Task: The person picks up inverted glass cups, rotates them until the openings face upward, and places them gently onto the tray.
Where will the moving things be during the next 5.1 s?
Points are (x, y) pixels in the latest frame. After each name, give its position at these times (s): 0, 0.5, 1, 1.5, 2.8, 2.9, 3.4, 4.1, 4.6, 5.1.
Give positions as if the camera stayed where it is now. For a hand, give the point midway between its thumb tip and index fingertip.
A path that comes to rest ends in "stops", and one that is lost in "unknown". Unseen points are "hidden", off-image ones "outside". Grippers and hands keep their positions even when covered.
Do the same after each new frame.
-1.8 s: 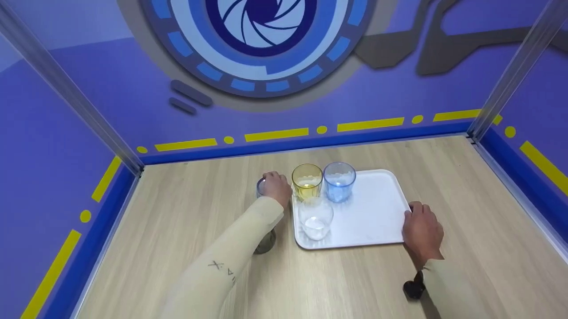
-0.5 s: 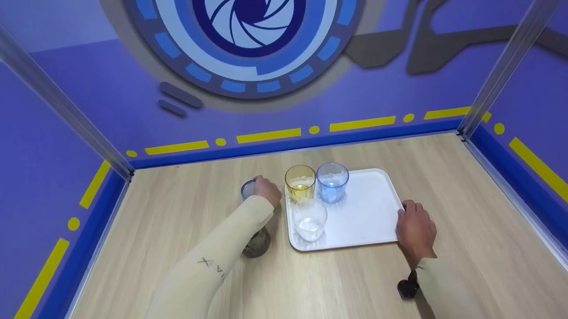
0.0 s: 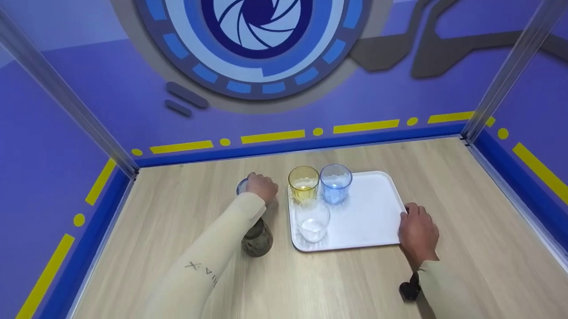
light blue glass cup: (248, 190) (252, 193) (260, 193) (259, 194) (259, 193) (260, 193) (261, 193) (267, 193) (274, 192) (280, 191)
left hand: (270, 196) (267, 195) (269, 195) (268, 196) (267, 195) (267, 194) (267, 195) (273, 195) (280, 194) (286, 191)

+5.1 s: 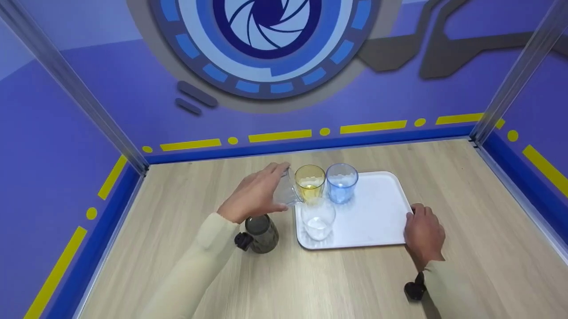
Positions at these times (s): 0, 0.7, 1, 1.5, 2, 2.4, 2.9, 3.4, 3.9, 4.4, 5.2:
light blue glass cup: (287, 189) (302, 185) (310, 182) (319, 181) (329, 183) (336, 185) (342, 190) (349, 194) (356, 198) (357, 204) (358, 208)
left hand: (292, 189) (309, 184) (314, 183) (321, 182) (332, 184) (340, 189) (346, 193) (354, 197) (360, 199) (361, 205) (363, 209)

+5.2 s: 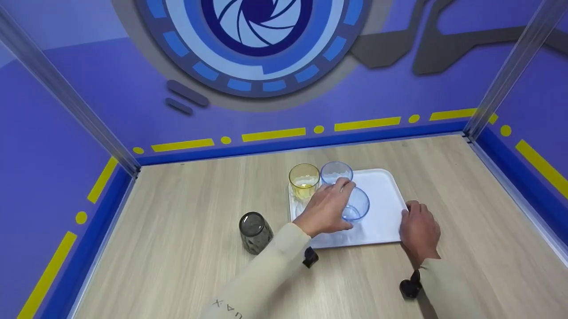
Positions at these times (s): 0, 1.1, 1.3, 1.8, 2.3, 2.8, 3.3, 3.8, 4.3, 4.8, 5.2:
left hand: (358, 208) (353, 212) (353, 212) (344, 210) (334, 213) (320, 216) (310, 212) (295, 211) (286, 221) (282, 232) (281, 237)

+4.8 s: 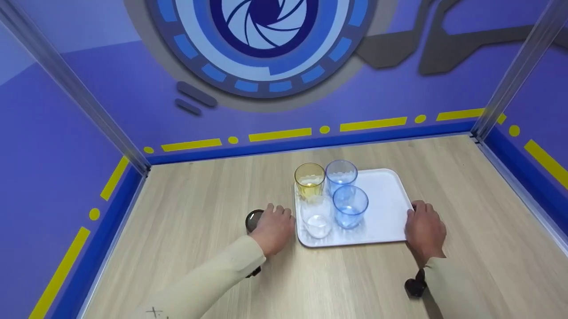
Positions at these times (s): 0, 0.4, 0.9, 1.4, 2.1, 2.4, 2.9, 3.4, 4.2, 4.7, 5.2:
dark smoky glass cup: (256, 224) (256, 224) (260, 226) (259, 224) (255, 222) (251, 221) (259, 226) (266, 230) (270, 227) (281, 228) (298, 226)
left hand: (288, 229) (286, 235) (286, 237) (280, 236) (275, 230) (273, 229) (272, 236) (274, 236) (276, 228) (289, 229) (306, 228)

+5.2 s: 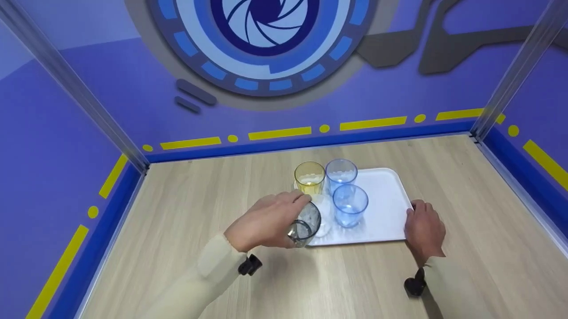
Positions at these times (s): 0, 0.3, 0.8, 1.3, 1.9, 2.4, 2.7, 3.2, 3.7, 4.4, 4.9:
dark smoky glass cup: (302, 223) (315, 221) (337, 218) (356, 214) (365, 216) (373, 213) (379, 208) (386, 202) (390, 193) (387, 187) (384, 187)
left hand: (305, 227) (321, 225) (344, 224) (365, 220) (372, 219) (379, 214) (385, 214) (393, 205) (398, 196) (393, 190) (391, 188)

